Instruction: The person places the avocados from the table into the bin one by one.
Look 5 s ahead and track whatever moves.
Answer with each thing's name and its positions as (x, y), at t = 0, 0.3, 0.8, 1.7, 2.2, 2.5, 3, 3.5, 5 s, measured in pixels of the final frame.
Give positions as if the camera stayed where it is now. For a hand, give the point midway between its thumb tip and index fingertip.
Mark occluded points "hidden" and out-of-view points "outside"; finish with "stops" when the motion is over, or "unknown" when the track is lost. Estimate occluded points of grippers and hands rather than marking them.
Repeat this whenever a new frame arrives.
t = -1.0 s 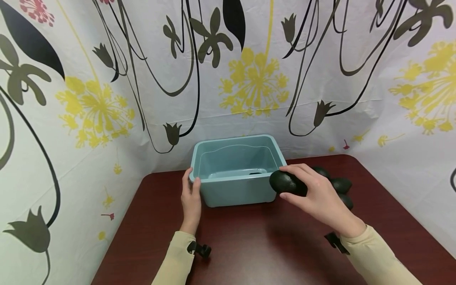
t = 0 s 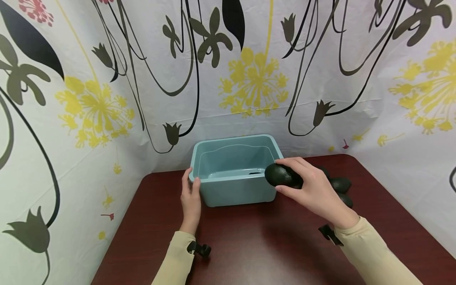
dark green avocado: (282, 176) (280, 173) (278, 168) (271, 161) (267, 159) (266, 159) (262, 158) (260, 158) (261, 171)
right hand: (280, 175) (278, 173) (276, 168) (269, 162) (265, 158) (264, 158) (259, 156) stops

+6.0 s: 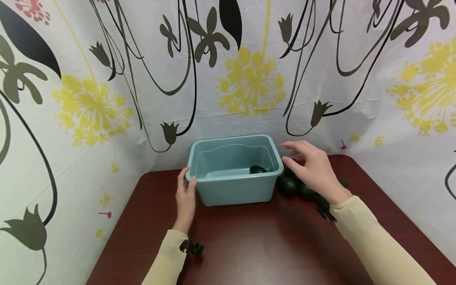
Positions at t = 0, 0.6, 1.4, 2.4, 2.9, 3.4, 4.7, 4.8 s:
right hand: (287, 153) (295, 161) (288, 173) (286, 183) (285, 185) (285, 187) (288, 179) (288, 179)

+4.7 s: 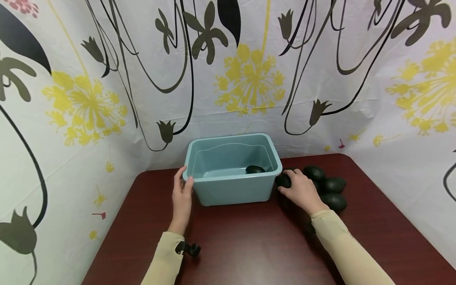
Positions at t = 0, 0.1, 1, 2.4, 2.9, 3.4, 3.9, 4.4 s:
dark green avocado: (286, 181) (286, 181) (292, 174) (293, 168) (294, 164) (296, 161) (294, 160) (289, 161)
right hand: (287, 179) (287, 179) (292, 171) (295, 164) (298, 161) (299, 159) (297, 158) (292, 159)

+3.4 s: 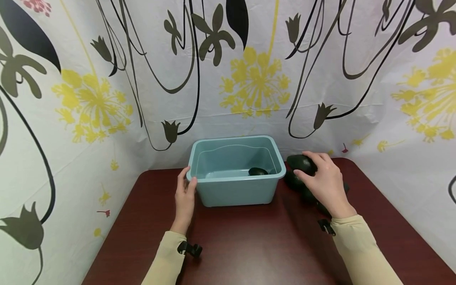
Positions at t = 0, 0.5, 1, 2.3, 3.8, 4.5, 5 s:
dark green avocado: (301, 164) (299, 163) (293, 164) (277, 159) (259, 156) (254, 159) (225, 177)
right hand: (303, 162) (302, 161) (296, 162) (279, 159) (259, 156) (255, 158) (254, 160)

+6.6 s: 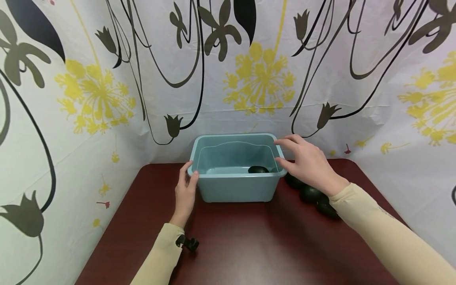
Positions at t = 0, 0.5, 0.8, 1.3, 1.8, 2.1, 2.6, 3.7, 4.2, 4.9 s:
right hand: (279, 152) (289, 155) (294, 157) (306, 161) (311, 167) (312, 170) (317, 181) (330, 199) (331, 206) (336, 211)

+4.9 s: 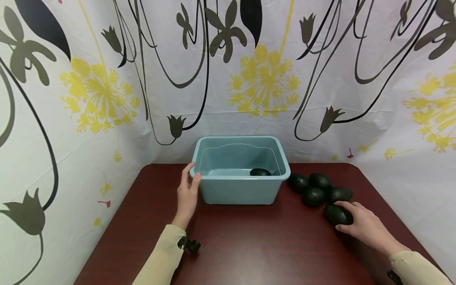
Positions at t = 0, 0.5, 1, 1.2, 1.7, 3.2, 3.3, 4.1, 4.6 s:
dark green avocado: (338, 215) (339, 216) (338, 216) (337, 216) (336, 214) (331, 206) (330, 205) (320, 197) (315, 191)
right hand: (339, 215) (339, 216) (339, 216) (338, 216) (336, 213) (329, 205) (328, 204) (321, 195) (317, 190)

